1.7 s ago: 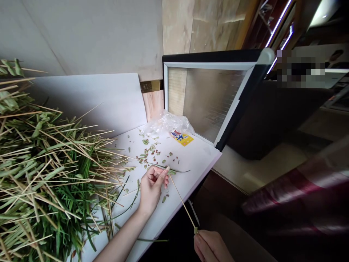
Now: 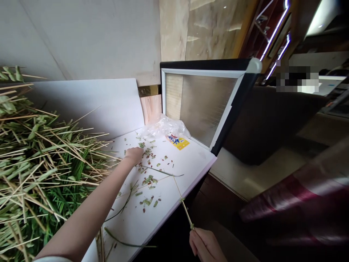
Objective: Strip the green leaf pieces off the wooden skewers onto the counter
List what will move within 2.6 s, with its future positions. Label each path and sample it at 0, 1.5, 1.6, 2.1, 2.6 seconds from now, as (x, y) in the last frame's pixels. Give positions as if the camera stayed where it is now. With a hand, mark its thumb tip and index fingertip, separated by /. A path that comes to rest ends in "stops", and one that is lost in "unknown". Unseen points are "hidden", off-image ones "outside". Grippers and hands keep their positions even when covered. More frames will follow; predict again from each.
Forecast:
thin wooden skewer: (184, 205) (170, 209) (170, 210) (174, 207) (173, 208)
left hand: (141, 160)/(142, 157) (157, 173)/(153, 178) (158, 174)/(154, 179) (160, 176)/(158, 183) (158, 173)/(156, 181)
right hand: (191, 227)/(196, 253) (178, 237)/outside (178, 236)/outside (181, 232)/outside (181, 235)/outside

